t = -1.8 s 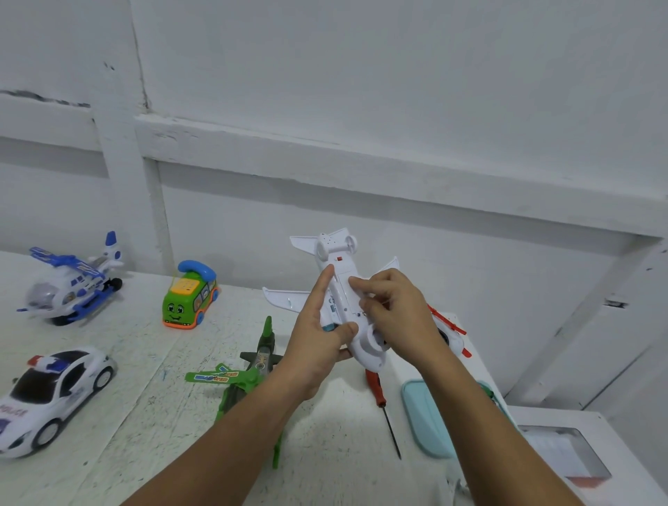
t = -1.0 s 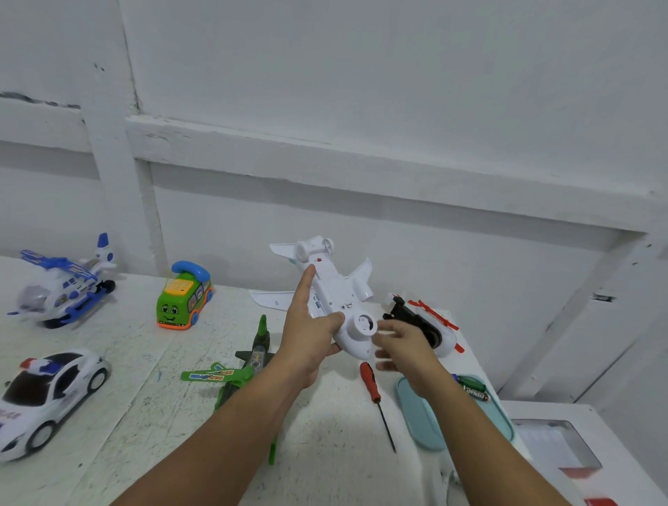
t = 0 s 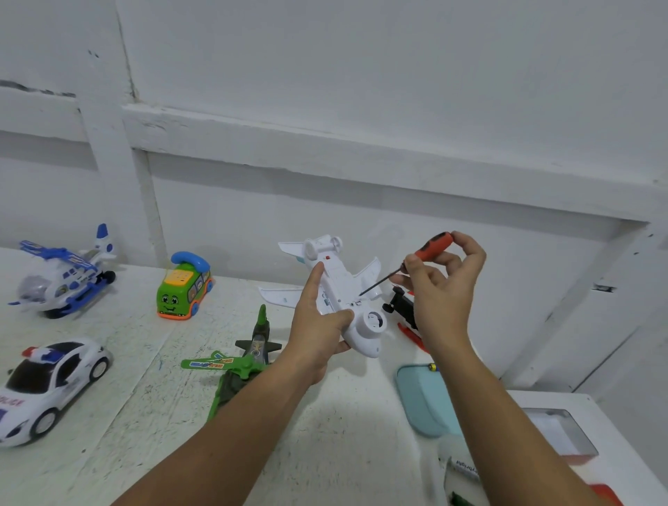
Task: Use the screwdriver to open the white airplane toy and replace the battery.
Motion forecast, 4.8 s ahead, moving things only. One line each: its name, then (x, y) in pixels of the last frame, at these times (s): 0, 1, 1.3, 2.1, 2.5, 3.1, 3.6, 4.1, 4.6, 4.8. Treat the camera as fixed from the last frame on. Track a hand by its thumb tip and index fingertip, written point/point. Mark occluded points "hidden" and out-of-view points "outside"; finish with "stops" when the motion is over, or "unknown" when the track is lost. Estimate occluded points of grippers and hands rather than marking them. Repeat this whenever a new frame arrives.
white toy airplane: (341, 290) (344, 291) (344, 291) (346, 297) (344, 293) (313, 274) (311, 277) (319, 278) (322, 261) (328, 258)
red-handled screwdriver: (406, 266) (389, 269) (384, 272) (380, 274) (378, 272) (370, 353) (353, 405) stops
left hand: (353, 315)/(325, 256) (359, 314)/(327, 258) (357, 316)/(326, 258) (358, 323)/(329, 263) (356, 319)/(328, 259) (322, 298)/(295, 246) (319, 289)/(293, 247) (321, 289)/(297, 248) (322, 273)/(304, 239) (326, 270)/(316, 241)
right hand: (414, 255)/(449, 232) (387, 264)/(413, 225) (387, 254)/(404, 221) (378, 261)/(392, 220) (374, 265)/(395, 210) (367, 353)/(368, 313) (342, 403)/(340, 357) (349, 310)/(336, 313) (345, 291)/(337, 287) (347, 284)/(334, 280)

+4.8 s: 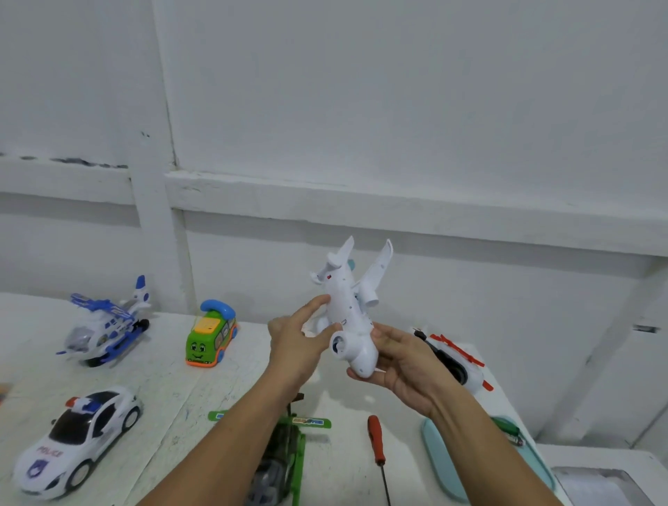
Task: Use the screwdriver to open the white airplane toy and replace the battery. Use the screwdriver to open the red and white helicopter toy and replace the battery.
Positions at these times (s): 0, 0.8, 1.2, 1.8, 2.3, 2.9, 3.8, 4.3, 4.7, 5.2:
white toy airplane: (348, 308) (354, 298) (357, 289) (348, 323) (335, 330) (321, 343) (322, 347) (313, 342) stops
red and white toy helicopter: (453, 363) (453, 363) (453, 363) (453, 363) (453, 363) (453, 363) (453, 363) (434, 359) (439, 362) (436, 351)
left hand: (346, 320)/(336, 291) (340, 298)/(345, 273) (346, 290)/(342, 267) (345, 338)/(335, 311) (324, 345)/(324, 324) (309, 360)/(309, 341) (322, 350)/(328, 329) (416, 357)/(405, 345) (434, 363)/(417, 349) (439, 344)/(422, 322)
right hand: (367, 333)/(354, 329) (341, 337)/(351, 310) (357, 314)/(362, 295) (350, 337)/(359, 321) (330, 346)/(343, 330) (318, 358)/(330, 341) (325, 362)/(340, 341) (437, 342)/(437, 324) (453, 358)/(454, 342) (456, 351)/(456, 338)

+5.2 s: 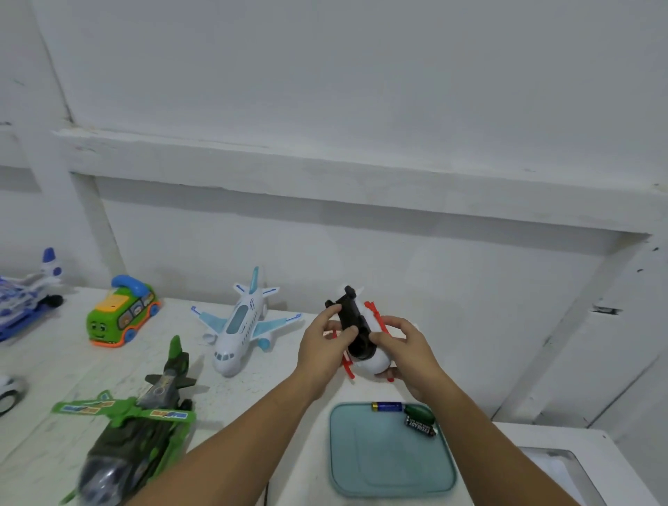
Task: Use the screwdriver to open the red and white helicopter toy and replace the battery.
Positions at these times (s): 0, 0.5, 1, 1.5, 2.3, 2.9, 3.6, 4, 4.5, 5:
red-handled screwdriver: (266, 495) (266, 495) (266, 495) (266, 495) (291, 436) (313, 297) (303, 327) (290, 354) (295, 405) (281, 418)
red and white toy helicopter: (359, 334) (309, 301) (252, 317) (241, 324) (245, 333) (291, 379) (294, 386) (294, 404) (287, 461) (276, 474)
left hand: (354, 327)/(342, 303) (307, 319)/(282, 271) (252, 364)/(224, 285) (238, 363)/(213, 293) (241, 372)/(218, 303) (291, 424)/(271, 356) (299, 432)/(271, 363) (297, 451)/(271, 379) outside/(267, 436) outside/(259, 445)
right hand: (371, 335)/(376, 321) (323, 323)/(319, 298) (268, 336)/(261, 312) (287, 327)/(268, 344) (291, 419)/(293, 387) (337, 276)/(357, 241) (320, 302)/(339, 272) (313, 314)/(304, 282) (308, 353)/(293, 337) (309, 370)/(290, 338)

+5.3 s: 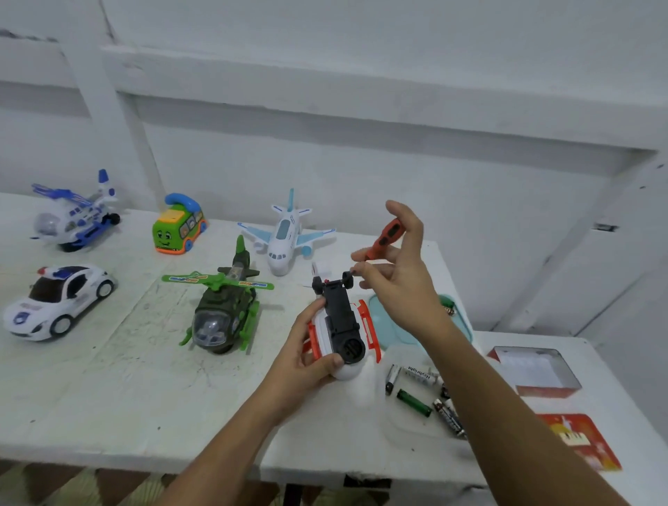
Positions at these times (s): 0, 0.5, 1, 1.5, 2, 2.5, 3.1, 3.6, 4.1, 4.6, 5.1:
red-handled screwdriver: (373, 254) (363, 259) (364, 254) (376, 267) (400, 261) (426, 256) (551, 313) (591, 380) (552, 397) (561, 400) (545, 400)
red and white toy helicopter: (342, 326) (341, 325) (342, 326) (341, 328) (350, 305) (372, 299) (431, 325) (444, 348) (436, 341) (442, 347) (437, 342)
white AA battery: hidden hidden hidden (341, 311) (352, 289) (376, 283) (447, 309) hidden hidden hidden hidden
white AA battery: hidden hidden hidden (335, 312) (345, 290) (368, 284) (437, 311) (455, 334) (444, 326) stops
left hand: (344, 357)/(328, 300) (348, 353)/(332, 299) (346, 356)/(329, 301) (346, 359)/(332, 301) (347, 337)/(339, 276) (366, 332)/(365, 269) (424, 361)/(430, 293) (438, 381)/(444, 319) (436, 377)/(432, 309) (441, 381)/(440, 315) (442, 378)/(432, 313)
right hand: (361, 259)/(382, 202) (371, 259)/(400, 216) (373, 260)/(400, 205) (377, 264)/(420, 222) (397, 254)/(453, 218) (420, 251)/(477, 214) (523, 298)/(609, 267) (564, 353)/(647, 331) (525, 365)/(585, 367) (537, 368)/(602, 369) (523, 367)/(584, 369)

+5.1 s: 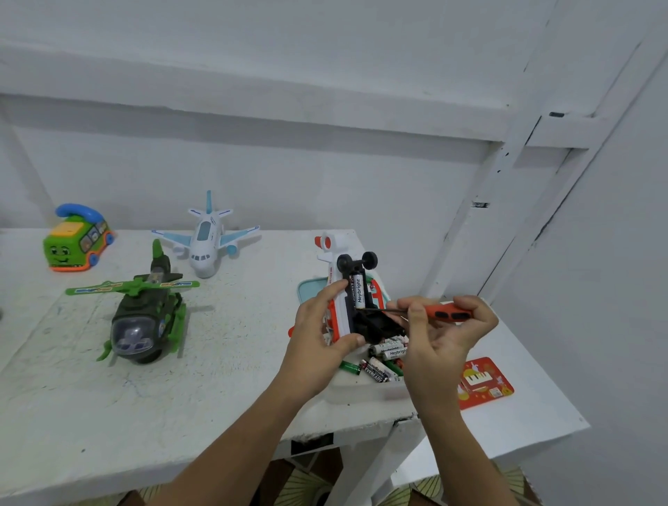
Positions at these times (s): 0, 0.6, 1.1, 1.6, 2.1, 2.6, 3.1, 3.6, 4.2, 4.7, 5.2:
red-handled screwdriver: (415, 311) (425, 319) (475, 327) (406, 254) (398, 250) (423, 246) (408, 257) (415, 264) (403, 255) (361, 252) (349, 261)
red and white toy helicopter: (354, 304) (354, 302) (361, 310) (360, 304) (359, 304) (362, 310) (361, 309) (355, 302) (326, 271) (296, 247) (289, 247)
black AA battery with red tip: hidden (352, 292) (354, 291) (355, 291) (357, 291) (364, 294) (371, 310) (358, 332) (342, 359) stops
left hand: (362, 334)/(346, 280) (360, 332)/(345, 280) (365, 340)/(357, 287) (362, 335)/(350, 280) (363, 337)/(352, 280) (362, 340)/(356, 286) (361, 340)/(356, 284) (355, 330)/(350, 275) (331, 301)/(315, 252) (309, 274)/(284, 235) (300, 271)/(276, 236)
right hand: (417, 307)/(451, 296) (425, 316)/(462, 312) (473, 322)/(522, 310) (410, 250)/(428, 232) (399, 248)/(411, 221) (421, 241)/(442, 202) (397, 249)/(418, 218) (413, 255)/(430, 219) (403, 248)/(424, 229) (367, 252)/(372, 242) (362, 265)/(355, 257)

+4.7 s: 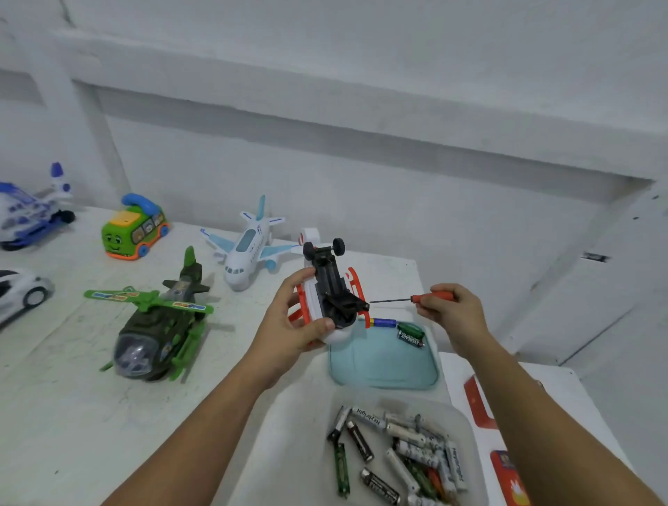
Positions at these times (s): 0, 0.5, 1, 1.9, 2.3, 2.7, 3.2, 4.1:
red-handled screwdriver: (414, 299) (399, 304) (400, 303) (406, 299) (406, 299) (406, 299) (406, 299) hidden
red and white toy helicopter: (329, 289) (324, 284) (327, 283) (343, 290) (347, 287) (350, 280) (355, 281) (358, 285)
blue and yellow battery: (383, 322) (383, 322) (383, 322) (356, 260) (345, 279) (344, 272) (349, 273) (352, 276)
black AA battery with white lettering: (410, 339) (410, 339) (410, 339) (410, 339) (410, 339) (410, 339) (410, 339) (401, 309)
left hand: (337, 327)/(318, 271) (329, 317)/(311, 268) (332, 316)/(313, 267) (346, 324)/(330, 272) (356, 321)/(338, 268) (360, 319)/(342, 267) (360, 316)/(346, 268) (363, 321)/(348, 273)
right hand: (422, 301)/(431, 290) (414, 312)/(406, 301) (405, 301)/(400, 293) (361, 254)/(367, 247) (347, 266)/(341, 259) (350, 266)/(339, 257) (376, 270)/(367, 251) (405, 313)/(388, 304)

